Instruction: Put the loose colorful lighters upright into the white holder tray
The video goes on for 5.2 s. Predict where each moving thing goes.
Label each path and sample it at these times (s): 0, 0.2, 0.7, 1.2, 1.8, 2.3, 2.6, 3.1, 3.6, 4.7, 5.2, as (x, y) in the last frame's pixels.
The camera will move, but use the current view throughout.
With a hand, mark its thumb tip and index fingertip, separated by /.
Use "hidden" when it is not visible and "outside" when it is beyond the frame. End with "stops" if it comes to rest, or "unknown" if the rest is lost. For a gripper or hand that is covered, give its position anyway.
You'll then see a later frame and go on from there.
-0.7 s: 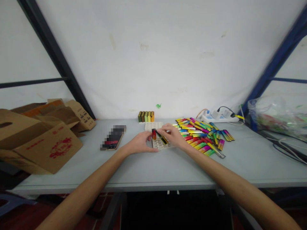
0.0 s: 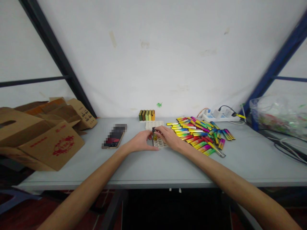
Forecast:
green and gold lighter: (188, 148) (188, 148) (188, 148) (189, 148) (174, 129) (170, 129) (169, 131) (170, 132) (164, 136) (156, 134) (156, 134)
right hand: (156, 133)/(154, 132) (155, 134)/(155, 134) (182, 124)/(181, 125) (185, 150)/(187, 146) (172, 126)/(167, 127) (167, 127)/(168, 134) (165, 126)/(170, 135) (163, 131)/(169, 138) (159, 133)/(166, 138) (167, 131)/(170, 132) (180, 132)/(180, 133)

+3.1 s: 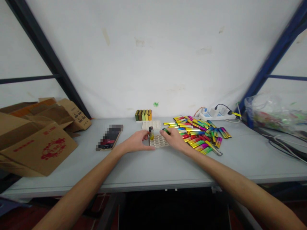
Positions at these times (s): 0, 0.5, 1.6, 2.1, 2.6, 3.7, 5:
green and gold lighter: (166, 132) (160, 135) (152, 134) (152, 134) (152, 134) (152, 134) hidden
blue and gold lighter: hidden hidden hidden (179, 128) (170, 126) (169, 130) (152, 136)
right hand: (159, 130)/(166, 137) (156, 132)/(162, 137) (163, 131)/(167, 132) (177, 131)/(177, 132) (167, 127)/(170, 129) (166, 122)/(169, 134) (156, 134)/(160, 129)

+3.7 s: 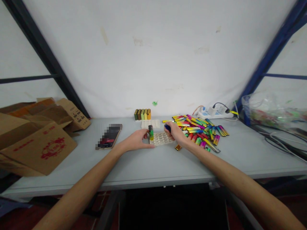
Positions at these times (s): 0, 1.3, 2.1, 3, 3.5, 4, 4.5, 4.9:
blue and gold lighter: (168, 129) (151, 135) stops
silver and gold lighter: hidden hidden (176, 117) (163, 127) (168, 127) (163, 134) (154, 138) (151, 138)
right hand: (165, 121)/(168, 132) (155, 133)/(158, 128) (176, 120)/(175, 117) (159, 128)/(164, 136) (163, 127)/(169, 133) (159, 130)/(163, 134) (153, 139)/(157, 140) (150, 142)/(154, 140)

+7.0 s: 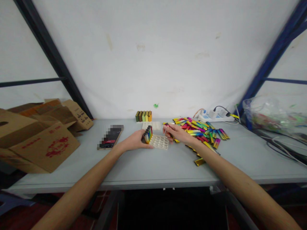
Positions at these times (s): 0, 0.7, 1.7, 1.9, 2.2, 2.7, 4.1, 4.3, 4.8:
red and gold lighter: (169, 130) (167, 133) (159, 133) (158, 134) (157, 134) (155, 133) stops
green and gold lighter: hidden hidden hidden hidden hidden (177, 129) (168, 125) (169, 125) (171, 128)
right hand: (163, 126)/(166, 134) (164, 128)/(169, 134) (159, 130)/(160, 129) (157, 132)/(158, 131) (157, 136)/(157, 134) (174, 129)/(175, 130) (165, 125)/(166, 124) (165, 123)/(166, 127) (167, 126)/(171, 132)

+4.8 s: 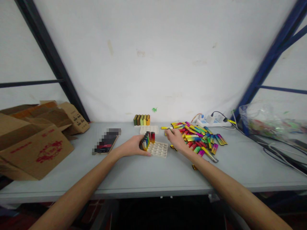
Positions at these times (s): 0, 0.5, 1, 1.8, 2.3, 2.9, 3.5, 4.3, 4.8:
green and gold lighter: (169, 133) (161, 137) (153, 138) stops
magenta and gold lighter: hidden hidden hidden hidden hidden hidden (200, 155) (180, 124) (164, 128)
right hand: (165, 131)/(169, 137) (157, 135)/(163, 140) (153, 140)/(155, 141) (176, 125)/(175, 126) (187, 131)/(184, 128) (186, 137)/(185, 135) (203, 154)/(198, 154) (182, 119)/(181, 121) (158, 129)/(162, 134)

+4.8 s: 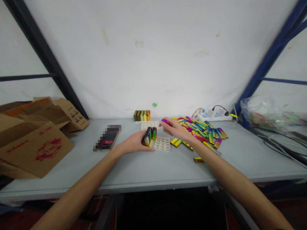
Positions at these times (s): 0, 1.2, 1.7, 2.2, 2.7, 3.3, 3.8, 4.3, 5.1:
magenta and gold lighter: (165, 123) (161, 131) (154, 136) stops
blue and gold lighter: hidden hidden hidden hidden hidden (213, 130) (197, 118) (167, 123) (160, 129)
right hand: (160, 124)/(163, 129) (158, 130)/(162, 133) (154, 138)/(156, 138) (153, 137)/(157, 135) (174, 120)/(177, 125) (210, 132)/(213, 126) (194, 120)/(193, 119) (160, 118)/(168, 128) (158, 130)/(160, 135)

